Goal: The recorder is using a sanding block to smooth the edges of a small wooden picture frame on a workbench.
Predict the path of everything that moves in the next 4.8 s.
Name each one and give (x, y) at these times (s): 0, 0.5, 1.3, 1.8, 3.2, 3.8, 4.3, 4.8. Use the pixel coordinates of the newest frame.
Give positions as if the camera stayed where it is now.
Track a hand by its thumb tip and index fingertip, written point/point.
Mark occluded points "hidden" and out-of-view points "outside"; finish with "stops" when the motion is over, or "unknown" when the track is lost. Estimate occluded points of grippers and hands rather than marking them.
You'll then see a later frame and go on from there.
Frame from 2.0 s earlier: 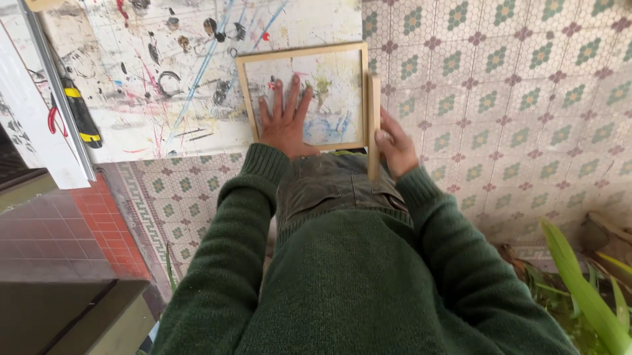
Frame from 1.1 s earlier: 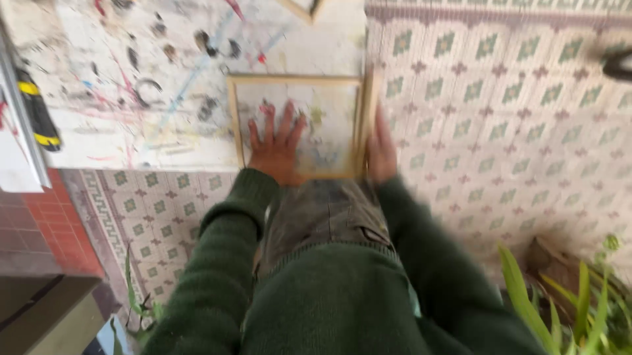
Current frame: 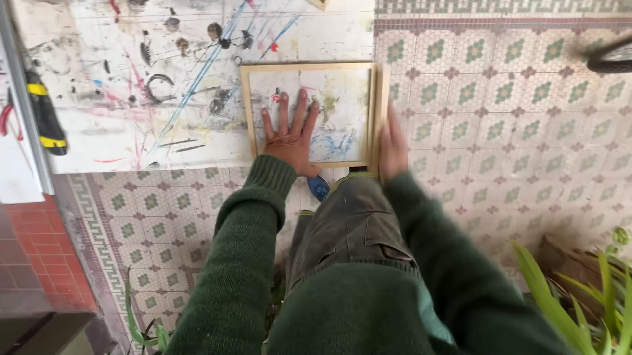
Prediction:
wooden sanding block: (380, 120) (384, 84) (379, 139) (380, 136) (388, 82) (383, 120) (376, 159) (375, 157)
right hand: (386, 127)/(393, 102) (388, 91)/(395, 69) (388, 141)/(391, 118) (385, 143)/(392, 119) (392, 103)/(398, 77) (387, 136)/(395, 111) (380, 169)/(383, 149) (383, 162)/(388, 140)

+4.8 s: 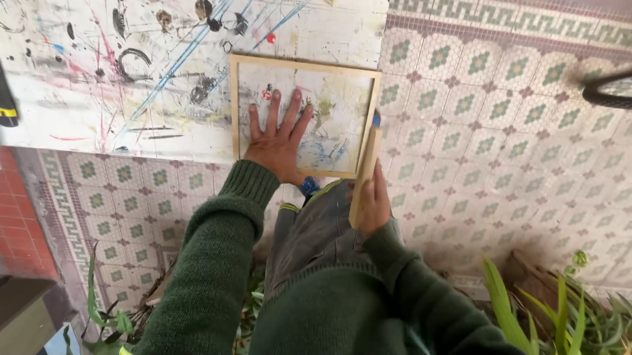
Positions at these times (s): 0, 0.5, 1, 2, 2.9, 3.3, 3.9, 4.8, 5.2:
wooden sanding block: (365, 170) (372, 147) (384, 92) (383, 77) (383, 68) (370, 85) (351, 78) (389, 78) (373, 64)
left hand: (306, 189)/(307, 108) (307, 189)/(307, 110) (305, 184)/(307, 106) (303, 187)/(304, 106) (304, 69)/(306, 62) (307, 66)/(302, 57) (305, 67)/(299, 61) (309, 72)/(300, 63) (306, 73)/(299, 66)
right hand: (374, 176)/(380, 153) (376, 152)/(386, 129) (384, 110)/(395, 82) (383, 81)/(395, 53) (380, 98)/(390, 71) (370, 107)/(377, 88) (343, 95)/(355, 73) (368, 90)/(381, 70) (361, 85)/(368, 57)

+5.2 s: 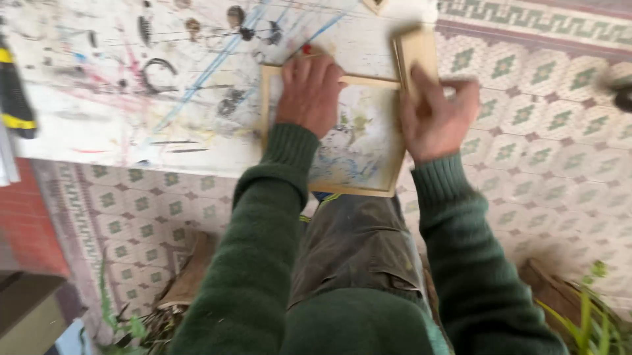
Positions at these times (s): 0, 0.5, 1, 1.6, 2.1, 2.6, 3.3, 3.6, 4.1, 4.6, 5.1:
wooden sanding block: (420, 77) (380, 99) (416, 117) (385, 99) (412, 116) (414, 71) (421, 76) (426, 114) (400, 79) (400, 111) (424, 86)
right hand: (405, 98)/(416, 70) (376, 112)/(386, 92) (402, 123)/(415, 107) (381, 114)/(389, 93) (397, 128)/(412, 108) (396, 97)/(411, 74) (398, 95)/(415, 72) (410, 124)/(418, 101) (384, 103)/(396, 81) (393, 128)/(402, 105) (404, 103)/(422, 78)

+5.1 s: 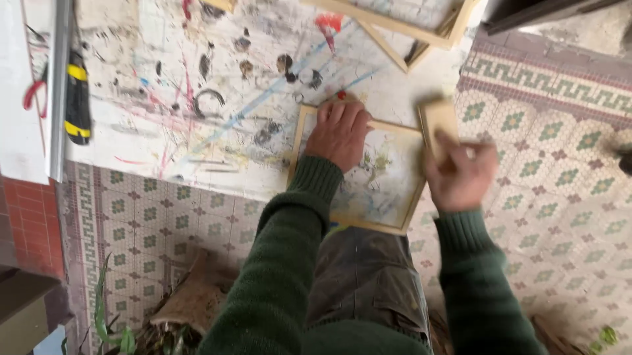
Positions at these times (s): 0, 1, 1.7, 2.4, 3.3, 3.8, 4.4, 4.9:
wooden sanding block: (440, 138) (414, 159) (406, 148) (406, 141) (434, 150) (423, 120) (431, 151) (425, 120)
right hand: (421, 150)/(439, 132) (404, 174)/(415, 155) (401, 161)/(412, 145) (401, 156)/(413, 139) (420, 156)/(430, 144) (406, 145)/(420, 124) (415, 160)/(428, 145) (409, 145)/(421, 123)

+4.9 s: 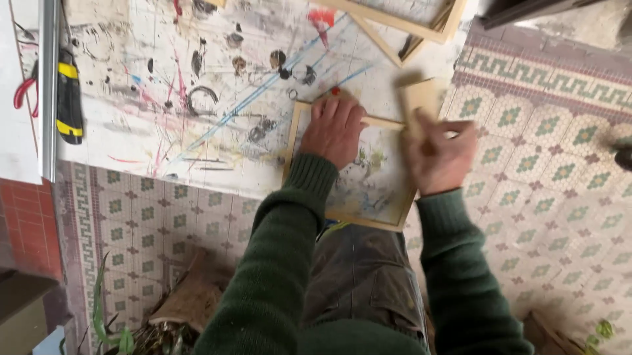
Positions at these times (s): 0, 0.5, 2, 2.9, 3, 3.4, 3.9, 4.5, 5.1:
wooden sanding block: (423, 118) (406, 151) (426, 149) (401, 129) (411, 155) (426, 154) (420, 116) (418, 157) (402, 137)
right hand: (407, 143)/(419, 122) (402, 161)/(411, 146) (412, 155)/(426, 142) (396, 150)/(407, 129) (402, 162)/(413, 143) (414, 161)/(431, 147) (399, 139)/(416, 116) (407, 162)/(420, 143) (393, 150)/(405, 127)

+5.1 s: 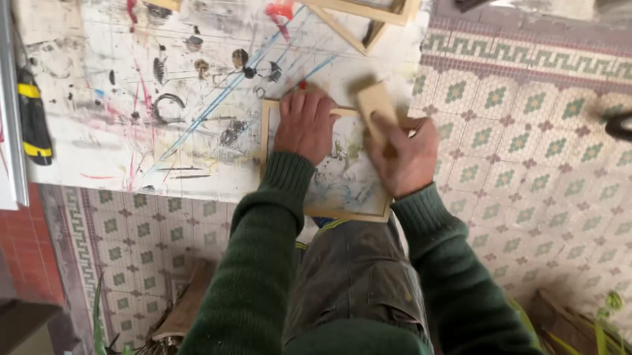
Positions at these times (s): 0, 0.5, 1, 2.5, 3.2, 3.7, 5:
wooden sanding block: (382, 120) (411, 128) (409, 124) (392, 196) (409, 140) (393, 202) (388, 199)
left hand: (339, 115)/(334, 103) (339, 114)/(330, 105) (338, 113)/(331, 103) (332, 113)/(329, 98) (333, 108)/(327, 97) stops
right hand: (375, 135)/(384, 110) (397, 139)/(408, 120) (400, 141)/(414, 118) (405, 184)/(404, 162) (413, 147)/(420, 124) (392, 201)/(403, 182) (384, 213)/(391, 194)

